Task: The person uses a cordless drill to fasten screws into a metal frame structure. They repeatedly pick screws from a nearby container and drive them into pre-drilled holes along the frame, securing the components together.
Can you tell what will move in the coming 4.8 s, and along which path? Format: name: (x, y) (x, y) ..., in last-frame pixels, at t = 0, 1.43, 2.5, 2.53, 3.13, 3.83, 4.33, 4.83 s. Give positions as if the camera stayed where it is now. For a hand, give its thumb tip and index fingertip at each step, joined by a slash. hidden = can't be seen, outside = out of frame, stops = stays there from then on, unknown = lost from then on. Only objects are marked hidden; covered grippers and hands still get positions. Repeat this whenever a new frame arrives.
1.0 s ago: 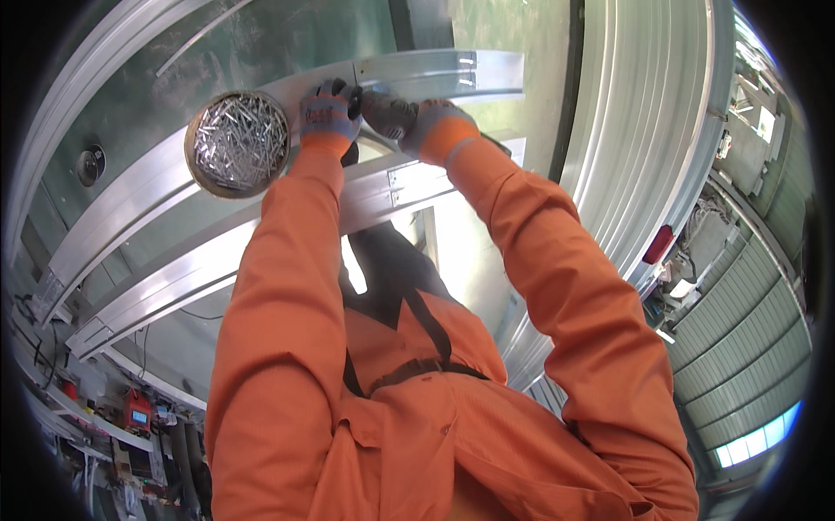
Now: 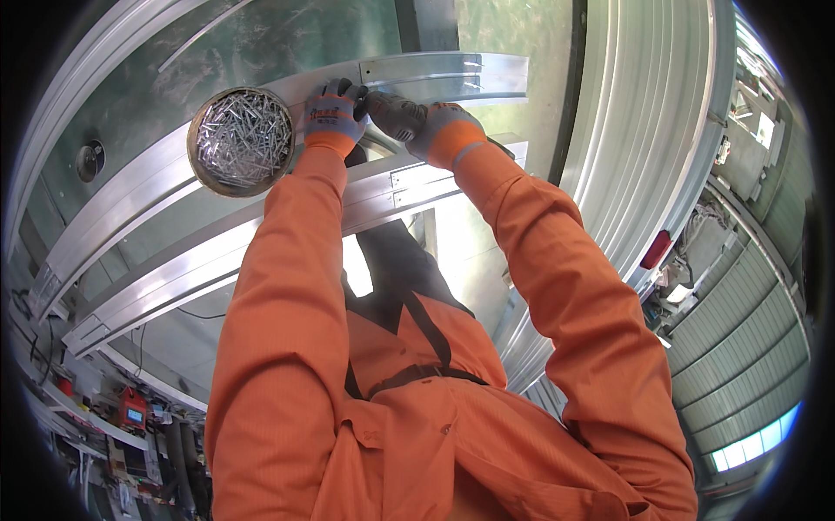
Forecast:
dark cordless drill: (395, 116) (453, 194) (374, 254) (376, 247) (377, 270) (437, 251) (466, 251) (455, 248)
left hand: (363, 115)/(358, 90) (361, 114)/(359, 91) (337, 190)/(324, 177) (336, 189)/(324, 177) (321, 183)/(307, 172) (309, 199)/(306, 182) (298, 300)/(277, 286) (298, 248)/(273, 226)
right hand: (415, 138)/(426, 132) (458, 218)/(456, 205) (394, 266)/(373, 255) (393, 262)/(372, 251) (386, 293)/(364, 273) (431, 278)/(430, 256) (447, 266)/(462, 254) (441, 267)/(471, 246)

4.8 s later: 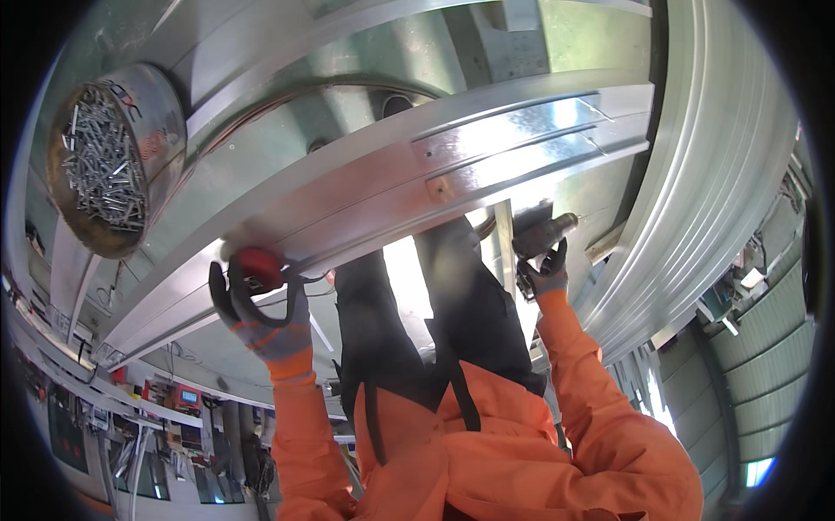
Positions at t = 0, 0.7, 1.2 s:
dark cordless drill: (539, 237) (531, 222) (524, 215)
left hand: (285, 275)/(232, 254) (253, 289)/(211, 267) (262, 353)/(259, 358)
right hand: (520, 264)/(561, 234) (512, 264)/(545, 238) (516, 274)/(532, 251)

